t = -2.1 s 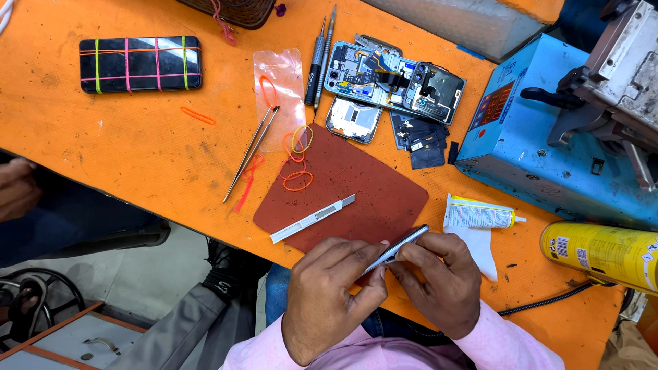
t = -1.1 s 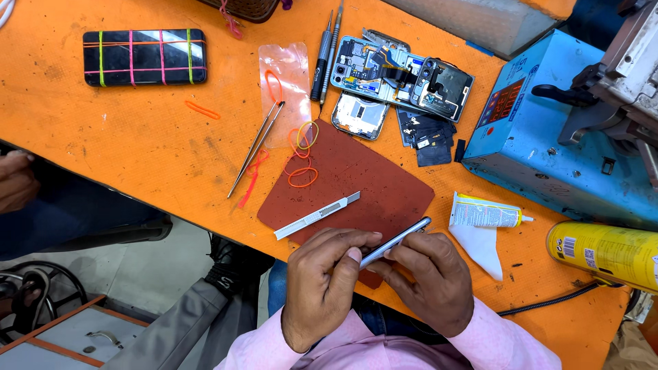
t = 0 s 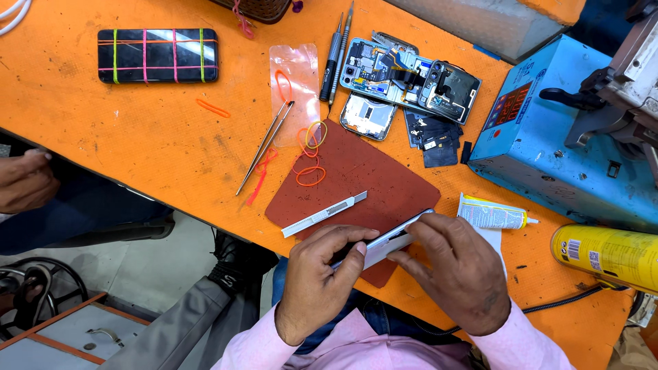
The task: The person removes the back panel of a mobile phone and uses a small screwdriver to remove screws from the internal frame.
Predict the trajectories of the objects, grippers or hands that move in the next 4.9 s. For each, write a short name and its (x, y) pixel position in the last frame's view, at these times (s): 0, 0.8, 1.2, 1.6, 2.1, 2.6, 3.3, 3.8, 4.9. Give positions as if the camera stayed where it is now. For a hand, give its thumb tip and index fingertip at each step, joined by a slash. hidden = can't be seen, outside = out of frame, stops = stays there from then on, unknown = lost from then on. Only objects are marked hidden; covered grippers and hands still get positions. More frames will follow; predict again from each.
light blue phone body: (382, 241) (388, 262) (383, 249) (393, 257) (423, 301) (432, 315) (446, 327) (445, 326) (457, 306)
phone back panel: (385, 249) (388, 282) (412, 265) (411, 258) (447, 298) (462, 307) (479, 318) (480, 306) (477, 310)
left hand: (360, 246)/(371, 231) (384, 291)/(406, 203) (391, 282)/(379, 193) (416, 289)/(377, 210) (447, 342)/(404, 255) (466, 357)/(417, 272) outside/(434, 291) (488, 368)/(430, 288) (471, 368)/(460, 349)
right hand: (394, 256)/(413, 224) (404, 295)/(445, 264) (398, 284)/(411, 223) (414, 286)/(416, 229) (435, 293)/(437, 259) (444, 291)/(451, 265) (456, 298)/(460, 274) (467, 291)/(477, 278) (467, 317)/(473, 278)

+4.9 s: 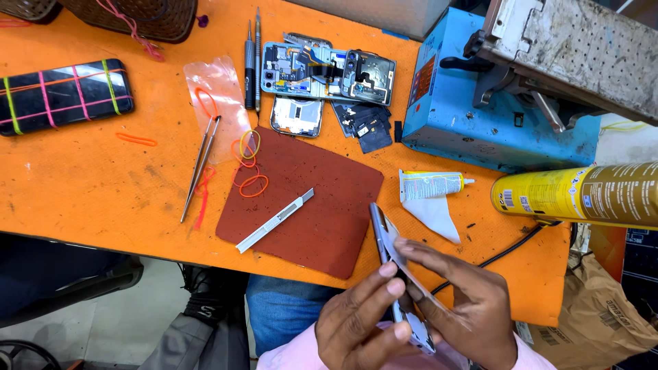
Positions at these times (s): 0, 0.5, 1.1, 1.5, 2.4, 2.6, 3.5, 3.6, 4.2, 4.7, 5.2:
light blue phone body: (399, 280) (375, 262) (350, 247) (343, 238) (347, 261) (345, 266) (363, 279) (374, 271) (345, 236) (336, 249) (336, 262)
phone back panel: (416, 280) (391, 261) (355, 239) (348, 231) (355, 250) (352, 253) (373, 258) (384, 252) (368, 210) (367, 229) (372, 239)
left hand: (419, 335)/(399, 320) (406, 331)/(402, 314) (367, 269)/(328, 195) (357, 262)/(321, 189) (341, 276)/(313, 190) (344, 283)/(317, 194) (337, 283)/(319, 185) (368, 293)/(302, 180) (350, 273)/(346, 200) (340, 284)/(336, 215) (339, 293)/(338, 232)
right hand: (412, 288)/(411, 250) (396, 277)/(384, 245) (380, 262)/(364, 231) (366, 253)/(352, 223) (399, 270)/(381, 225) (377, 268)/(371, 235) (394, 278)/(384, 248) (390, 265)/(393, 236) (381, 266)/(365, 246) (383, 272)/(367, 252) (374, 290)/(358, 275)

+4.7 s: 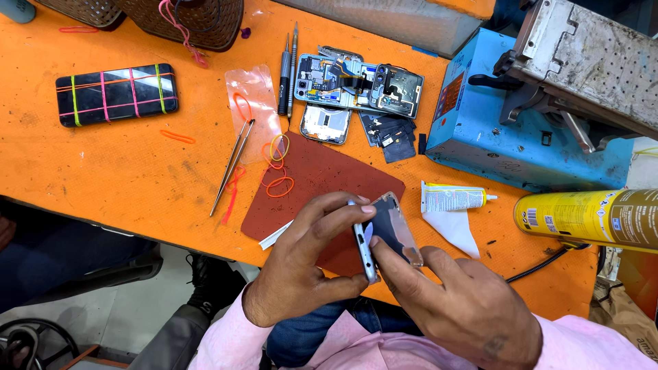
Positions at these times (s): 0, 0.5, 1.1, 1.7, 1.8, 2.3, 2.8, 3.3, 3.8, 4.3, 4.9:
light blue phone body: (365, 245) (364, 257) (360, 264) (366, 266) (367, 266) (366, 265) (374, 281) (368, 278) (365, 277) (362, 275) (368, 278)
phone back panel: (394, 230) (397, 241) (398, 245) (403, 247) (402, 247) (409, 246) (411, 260) (408, 258) (409, 251) (410, 247) (410, 264)
left hand: (366, 280)/(369, 211) (364, 289)/(370, 227) (366, 294)/(364, 235) (380, 296)/(374, 239) (383, 296)/(375, 239) (387, 302)/(376, 238) (392, 303)/(385, 266) (393, 301)/(374, 266) (394, 304)/(367, 261) (387, 291)/(364, 259) (388, 297)/(375, 275)
right hand: (407, 272)/(393, 251) (397, 289)/(383, 273) (410, 299)/(391, 277) (400, 292)/(382, 269) (402, 294)/(385, 273) (420, 285)/(398, 271) (384, 262)/(376, 237) (380, 260)/(378, 254) (386, 256)/(383, 245) (389, 251)/(383, 232) (383, 271)/(375, 243)

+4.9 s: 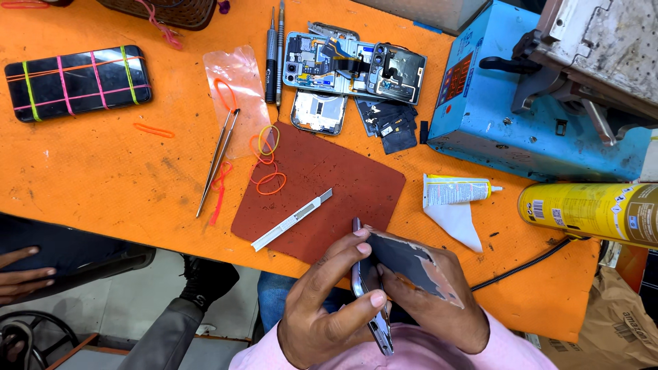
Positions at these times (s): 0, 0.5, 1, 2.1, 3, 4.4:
light blue phone body: (371, 293) (367, 293) (363, 292) (362, 292) (341, 269) (329, 258)
phone back panel: (413, 266) (412, 254) (406, 260) (414, 247) (390, 232) (355, 228)
left hand: (392, 309)/(379, 296) (393, 305)/(371, 289) (388, 299)/(364, 284) (391, 302)/(362, 283) (375, 289)/(316, 236) (380, 274)/(283, 227)
right hand: (384, 274)/(376, 242) (378, 262)/(367, 236) (379, 261)/(376, 240) (383, 258)/(376, 239) (384, 271)/(397, 274) (376, 265)/(369, 240)

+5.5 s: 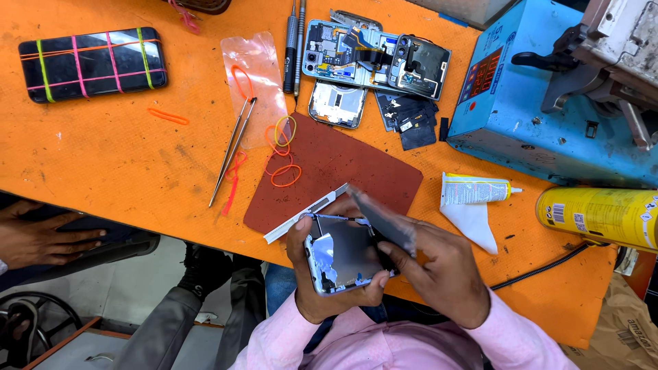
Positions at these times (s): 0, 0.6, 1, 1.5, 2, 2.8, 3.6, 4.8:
light blue phone body: (347, 254) (368, 268) (374, 268) (349, 230) (338, 215) (337, 235) (266, 245) (337, 295)
phone back panel: (383, 220) (407, 239) (405, 238) (378, 204) (372, 191) (391, 202) (443, 179) (295, 142)
silver utility knife: (304, 214) (304, 214) (304, 214) (304, 214) (304, 214) (304, 214) (304, 214) (243, 194)
left hand: (387, 274)/(308, 227) (409, 288)/(350, 236) (412, 287)/(361, 231) (384, 263)/(310, 175) (359, 233)/(354, 198) (350, 254)/(361, 226) (278, 258)/(291, 227) (329, 318)/(318, 262)
right hand: (384, 250)/(383, 218) (390, 247)/(391, 221) (395, 244)/(394, 219) (391, 233)/(392, 221) (390, 225)/(392, 210) (407, 249)/(398, 247) (450, 233)/(439, 213) (291, 195)/(291, 181)

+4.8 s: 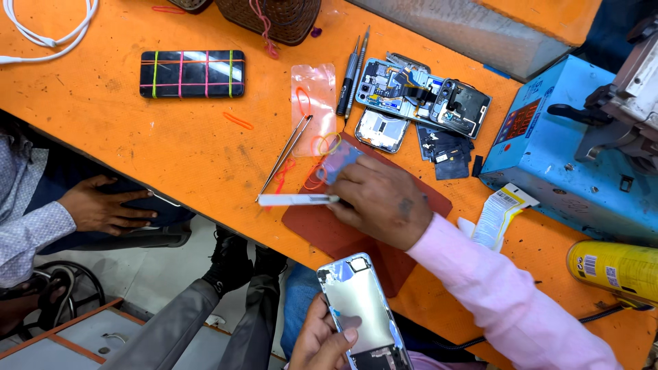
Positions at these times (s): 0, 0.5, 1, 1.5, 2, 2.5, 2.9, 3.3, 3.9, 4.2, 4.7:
light blue phone body: (360, 313) (351, 279) (378, 258) (376, 258) (377, 253) (384, 256) (381, 254) (382, 255) (377, 251) (379, 252) (383, 253)
phone back panel: (343, 166) (368, 180) (397, 197) stops
silver utility knife: (298, 199) (304, 171) stops
small red-capped screwdriver: hidden hidden outside outside outside (320, 70) (320, 153) (319, 223) (295, 221) hidden hidden
left hand: (350, 334)/(345, 281) (339, 298)/(324, 256) (365, 276)/(343, 240) (343, 256)/(325, 206) outside outside (315, 230)/(325, 216) (347, 236)/(335, 228) (315, 221)/(299, 208) (348, 245)/(326, 231) (330, 231)/(323, 228)
right hand: (335, 209)/(337, 197) (379, 226)/(390, 165) (427, 242)/(432, 184) (385, 313)/(396, 255) (394, 303)/(391, 252) (398, 304)/(410, 248) (399, 292)/(412, 248) (370, 303)/(379, 254) (374, 300)/(384, 252) (391, 299)/(418, 245) (398, 300)/(433, 245)

